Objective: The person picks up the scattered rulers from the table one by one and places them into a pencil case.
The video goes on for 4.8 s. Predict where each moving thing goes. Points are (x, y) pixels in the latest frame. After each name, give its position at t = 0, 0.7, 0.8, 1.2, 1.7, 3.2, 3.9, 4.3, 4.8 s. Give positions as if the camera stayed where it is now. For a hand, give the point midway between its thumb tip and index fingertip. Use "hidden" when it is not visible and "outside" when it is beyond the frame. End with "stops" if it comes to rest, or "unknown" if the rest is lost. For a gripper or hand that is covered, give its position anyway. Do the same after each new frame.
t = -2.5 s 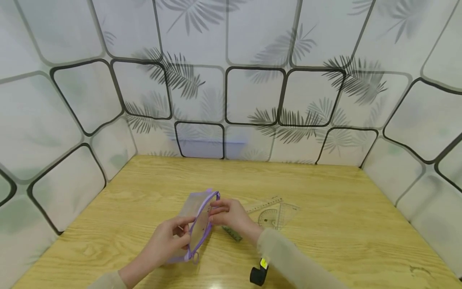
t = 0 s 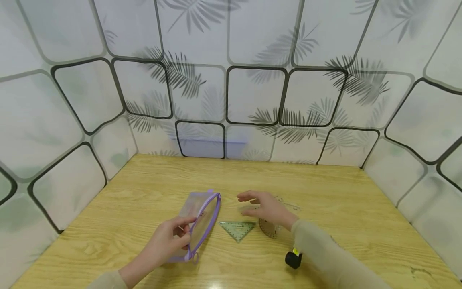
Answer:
right hand: (240, 203) (250, 200) (251, 200) (253, 200) (254, 204) (255, 205) (254, 204) (253, 203) (256, 201)

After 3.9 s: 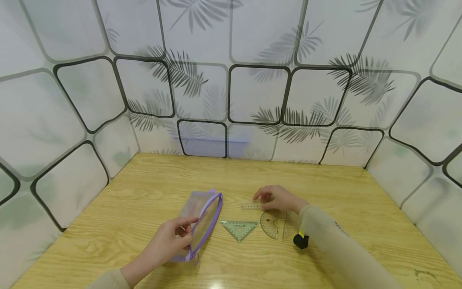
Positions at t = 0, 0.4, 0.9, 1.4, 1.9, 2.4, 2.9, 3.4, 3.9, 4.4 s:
clear straight ruler: (257, 206) (257, 206) (259, 205) (260, 204) (260, 205) (255, 211) (249, 218) (249, 224) (240, 225) (229, 225)
right hand: (256, 204) (255, 203) (258, 201) (258, 199) (254, 200) (252, 205) (246, 212) (241, 213) (232, 212) (225, 212)

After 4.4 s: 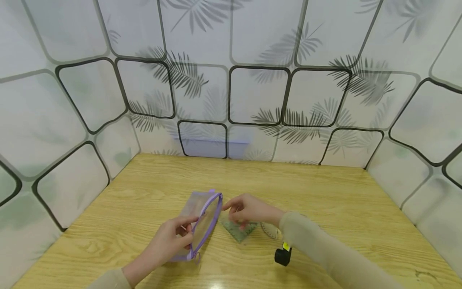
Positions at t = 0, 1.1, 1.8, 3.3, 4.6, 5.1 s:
clear straight ruler: (230, 226) (212, 225) (203, 225) hidden hidden hidden
right hand: (226, 213) (214, 210) (209, 211) (216, 208) (227, 219) (232, 225)

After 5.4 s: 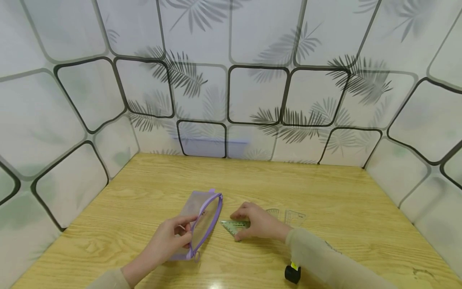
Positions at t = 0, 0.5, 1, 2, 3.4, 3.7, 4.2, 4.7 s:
green triangle set square: (236, 227) (236, 227) (238, 229) (243, 236) (246, 235) (241, 226) (231, 223) (222, 222)
right hand: (232, 227) (233, 228) (234, 228) (240, 231) (244, 222) (241, 216) (231, 213) (225, 211)

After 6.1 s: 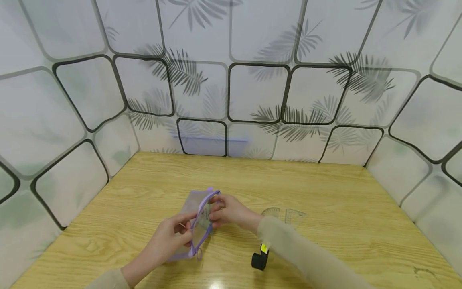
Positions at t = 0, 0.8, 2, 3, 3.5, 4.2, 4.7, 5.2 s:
right hand: (208, 209) (206, 209) (215, 205) (228, 202) (245, 203) (265, 219) stops

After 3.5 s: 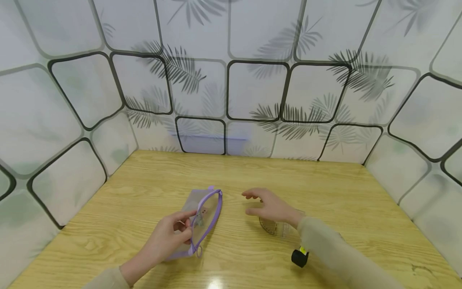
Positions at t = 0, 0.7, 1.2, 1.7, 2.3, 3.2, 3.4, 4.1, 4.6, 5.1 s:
clear protractor: (269, 223) (269, 223) (270, 221) (269, 221) (271, 220) (272, 219) (271, 218) (272, 215) stops
right hand: (244, 201) (264, 217) (266, 218) (267, 218) (270, 216) (271, 214) (271, 213) (276, 210) stops

